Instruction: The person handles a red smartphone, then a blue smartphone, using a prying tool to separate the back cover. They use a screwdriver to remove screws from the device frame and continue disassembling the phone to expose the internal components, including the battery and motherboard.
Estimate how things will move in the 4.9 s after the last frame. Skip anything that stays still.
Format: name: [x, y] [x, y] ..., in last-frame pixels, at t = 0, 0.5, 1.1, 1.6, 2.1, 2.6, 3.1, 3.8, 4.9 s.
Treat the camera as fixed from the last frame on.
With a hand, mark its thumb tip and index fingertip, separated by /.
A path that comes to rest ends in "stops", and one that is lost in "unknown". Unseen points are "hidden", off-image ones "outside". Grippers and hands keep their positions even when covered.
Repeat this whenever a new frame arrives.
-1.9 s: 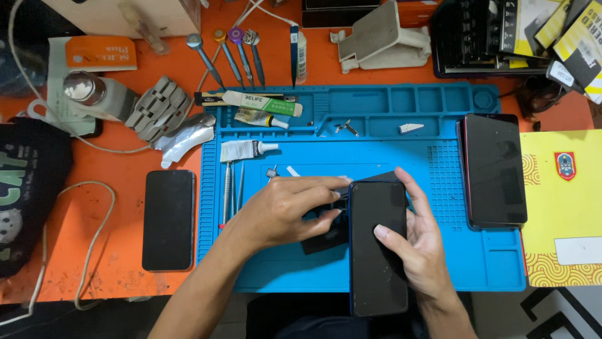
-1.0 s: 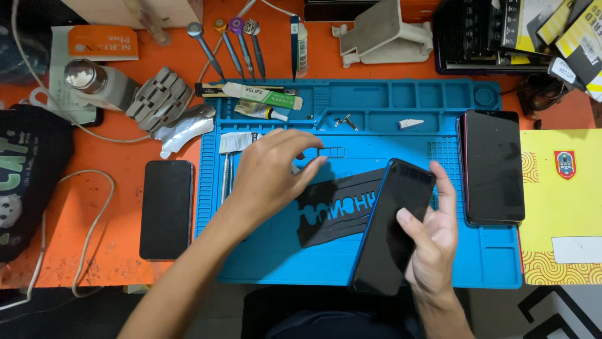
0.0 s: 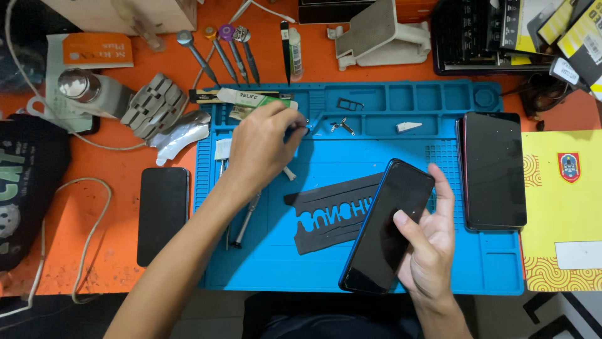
blue smartphone: [387, 226] [384, 227] [382, 226] [381, 227] [382, 227] [382, 227] [381, 227] [376, 226] [304, 221]
left hand: [304, 132]/[302, 131] [312, 122]/[307, 127] [317, 125]/[324, 129] [316, 124]/[323, 127] [324, 130]/[326, 119] [317, 121]/[324, 127] [324, 121]/[330, 118] [346, 208]/[343, 217] [304, 222]/[261, 181]
right hand: [397, 220]/[435, 170] [395, 222]/[431, 171] [391, 220]/[429, 171] [392, 221]/[429, 170] [391, 220]/[429, 171] [391, 220]/[430, 171] [390, 221]/[430, 172] [399, 218]/[428, 180] [348, 269]/[341, 257]

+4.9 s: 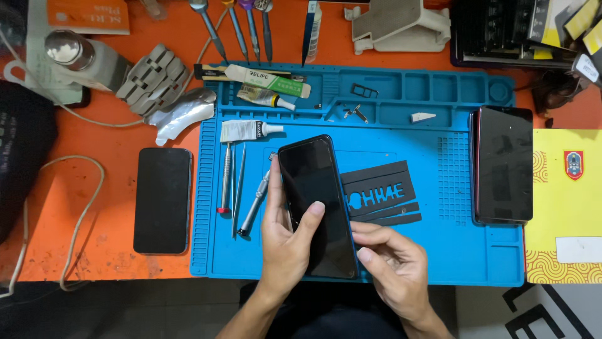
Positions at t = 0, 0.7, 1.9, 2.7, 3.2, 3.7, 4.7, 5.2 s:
blue smartphone: [318, 207] [317, 206] [335, 230] [343, 238] [336, 242] [336, 207] [328, 210] [326, 212]
left hand: [321, 208]/[274, 163] [322, 210]/[272, 165] [341, 234]/[302, 176] [351, 245]/[321, 174] [344, 249]/[324, 175] [333, 209]/[320, 176] stops
right hand: [362, 257]/[354, 245] [360, 256]/[356, 245] [373, 189]/[360, 167] [390, 187]/[381, 182] [389, 195]/[402, 178] [397, 200]/[396, 164] [392, 189]/[379, 174] [383, 192]/[374, 171]

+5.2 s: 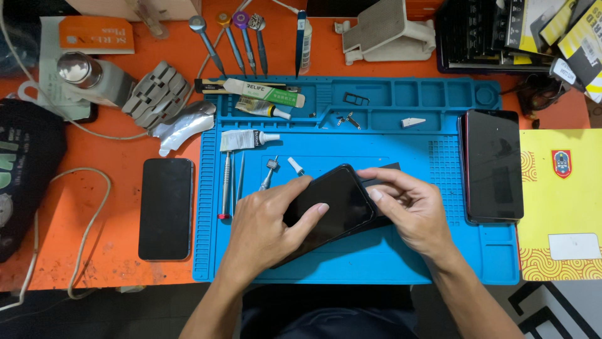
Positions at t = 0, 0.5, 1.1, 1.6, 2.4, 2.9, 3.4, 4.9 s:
blue smartphone: [320, 217] [321, 220] [333, 216] [337, 205] [373, 239] [372, 248] [425, 205] [402, 179]
silver screwdriver with magnet block: [268, 177] [268, 177] [268, 177] [268, 177] [268, 177] [268, 177] [262, 190] [297, 215]
left hand: [324, 211]/[315, 185] [327, 215]/[319, 188] [327, 214]/[318, 199] [331, 211]/[324, 185] [359, 225]/[355, 174] [384, 272]/[375, 199] [272, 203]/[256, 201] [295, 227]/[292, 221]
right hand: [374, 196]/[365, 177] [375, 203]/[369, 176] [393, 199]/[369, 176] [386, 191]/[372, 179] [419, 257]/[395, 153] [416, 279]/[396, 202] [385, 255]/[444, 150] [356, 187]/[378, 193]

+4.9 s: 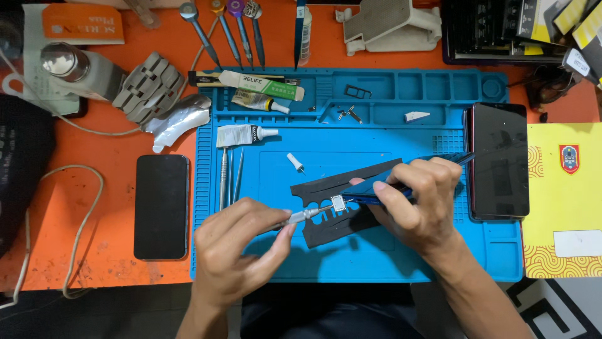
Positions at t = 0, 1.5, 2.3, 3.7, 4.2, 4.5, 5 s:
silver screwdriver with magnet block: [296, 218] [305, 205] [306, 202] [312, 198] [311, 198] [303, 201] [310, 195]
left hand: [295, 229]/[292, 223] [302, 210]/[280, 206] [314, 221]/[290, 200] [310, 212]/[306, 200] [308, 203]/[289, 212] [300, 216]/[288, 197] [308, 207]/[274, 214]
right hand: [358, 186]/[381, 192] [371, 185]/[366, 173] [368, 184]/[365, 172] [368, 183]/[368, 170] [369, 180]/[361, 168] [362, 183]/[353, 169] [357, 183]/[352, 168]

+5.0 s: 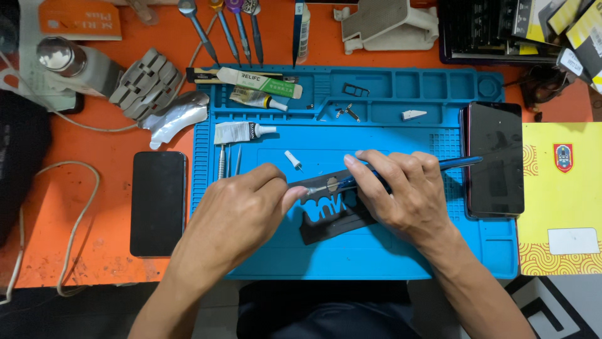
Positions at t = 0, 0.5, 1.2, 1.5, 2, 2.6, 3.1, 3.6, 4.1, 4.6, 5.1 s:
blue smartphone: [409, 172] [409, 173] [412, 168] [410, 166] [412, 163] [413, 157] [415, 157] [414, 158] [413, 156] [408, 173] [385, 188]
silver screwdriver with magnet block: [309, 190] [298, 193] [299, 182] [312, 174] [311, 172] [298, 175] [301, 174] [309, 171] [305, 172] [277, 148] [291, 158]
left hand: [306, 202]/[273, 209] [304, 207]/[283, 192] [307, 196]/[298, 176] [301, 175]/[292, 187] [302, 171]/[290, 187] [298, 191]/[294, 177] [297, 189]/[293, 179] [302, 179]/[291, 186] [292, 176]/[288, 184] [280, 153]/[272, 155] [295, 170]/[284, 165]
right hand: [355, 179]/[350, 163] [355, 177]/[350, 163] [362, 169]/[351, 154] [362, 172]/[348, 151] [363, 170]/[346, 147] [361, 170]/[346, 145] [366, 168]/[357, 140] [362, 170]/[355, 144] [365, 168]/[357, 142] [365, 187]/[351, 173] [332, 215]/[330, 208]

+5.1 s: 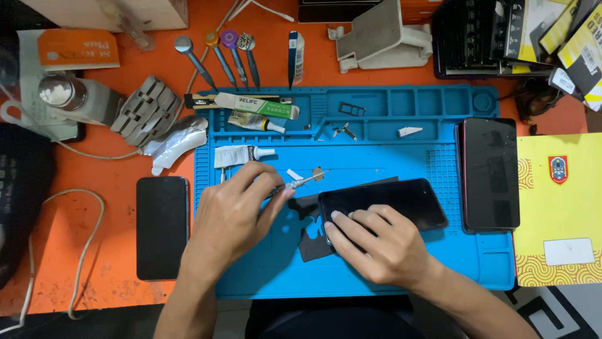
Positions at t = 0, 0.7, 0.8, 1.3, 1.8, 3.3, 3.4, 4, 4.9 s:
blue smartphone: [382, 211] [374, 206] [374, 206] [374, 206] [373, 206] [372, 221] [374, 210] [370, 198] [366, 212]
silver screwdriver with magnet block: [289, 186] [300, 197] [306, 200] [317, 210] [289, 180] hidden [277, 194] stops
left hand: [293, 197]/[282, 192] [302, 207]/[291, 202] [308, 211]/[297, 205] [315, 217]/[306, 213] [286, 190]/[281, 182] [323, 155]/[323, 149] [306, 128]/[315, 120] [311, 98]/[317, 91] [343, 243]/[341, 217]
right hand: [331, 239]/[329, 231] [352, 212]/[361, 190] [349, 209]/[357, 190] [354, 213]/[353, 209] [344, 254]/[339, 188] [401, 221]/[417, 168] [404, 217]/[427, 161] [402, 207]/[417, 156] [410, 213]/[418, 188]

